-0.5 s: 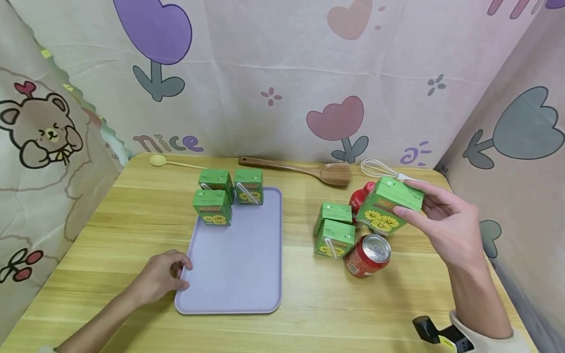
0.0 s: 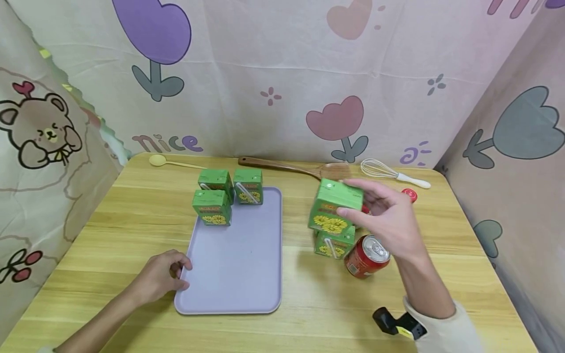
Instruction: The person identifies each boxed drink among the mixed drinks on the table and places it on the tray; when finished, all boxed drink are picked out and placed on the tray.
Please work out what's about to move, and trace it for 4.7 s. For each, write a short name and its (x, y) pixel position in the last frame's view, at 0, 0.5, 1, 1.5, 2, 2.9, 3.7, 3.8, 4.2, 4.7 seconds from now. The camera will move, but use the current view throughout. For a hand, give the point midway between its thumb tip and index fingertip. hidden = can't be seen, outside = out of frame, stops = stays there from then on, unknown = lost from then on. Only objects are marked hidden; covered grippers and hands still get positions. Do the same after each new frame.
green drink carton with yellow flowers: (335, 208) (280, 214) (252, 217) (248, 209) stops
right hand: (337, 198) (277, 205) (243, 211) (238, 203) (239, 200) (255, 208) (333, 232) (336, 233) (338, 236) (332, 239)

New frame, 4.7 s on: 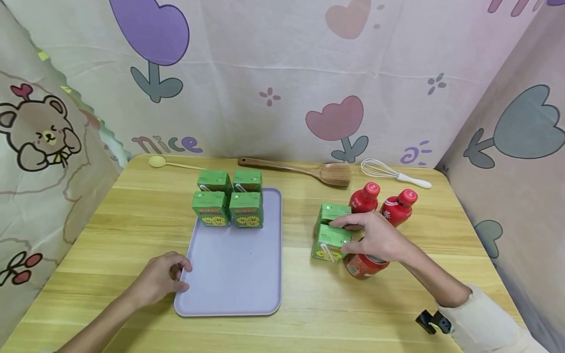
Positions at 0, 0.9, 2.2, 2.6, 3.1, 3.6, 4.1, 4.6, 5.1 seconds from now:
green drink carton with straw: (331, 243) (330, 243) (306, 232) (276, 233) (243, 235) (221, 232) (206, 235) stops
right hand: (332, 241) (327, 240) (303, 227) (271, 227) (235, 230) (212, 227) (194, 231) stops

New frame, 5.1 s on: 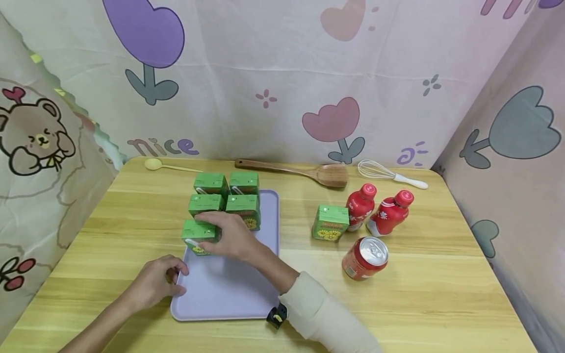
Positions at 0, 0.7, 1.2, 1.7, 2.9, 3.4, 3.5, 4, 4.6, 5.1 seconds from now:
green drink carton with yellow flowers: (330, 224) (330, 224) (330, 224) (330, 224) (329, 228) (329, 229) (329, 229) (327, 228) (318, 227) (292, 233)
right hand: (188, 232) (214, 237) (291, 214) (321, 214) (323, 223) (323, 223) (323, 223) (322, 218) (310, 218) (283, 222)

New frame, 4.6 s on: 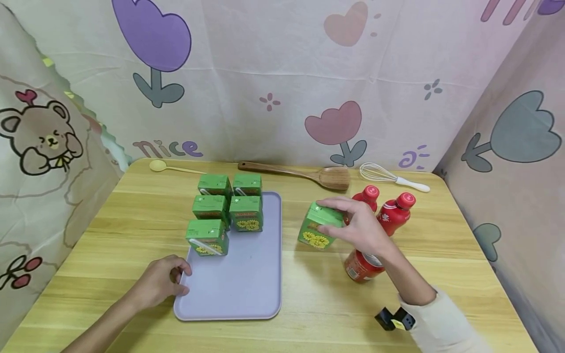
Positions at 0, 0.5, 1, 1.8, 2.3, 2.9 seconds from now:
green drink carton with yellow flowers: (320, 227) (296, 232) (260, 235) (245, 237) stops
right hand: (313, 219) (286, 223) (247, 229) (230, 232) (227, 233) (242, 232)

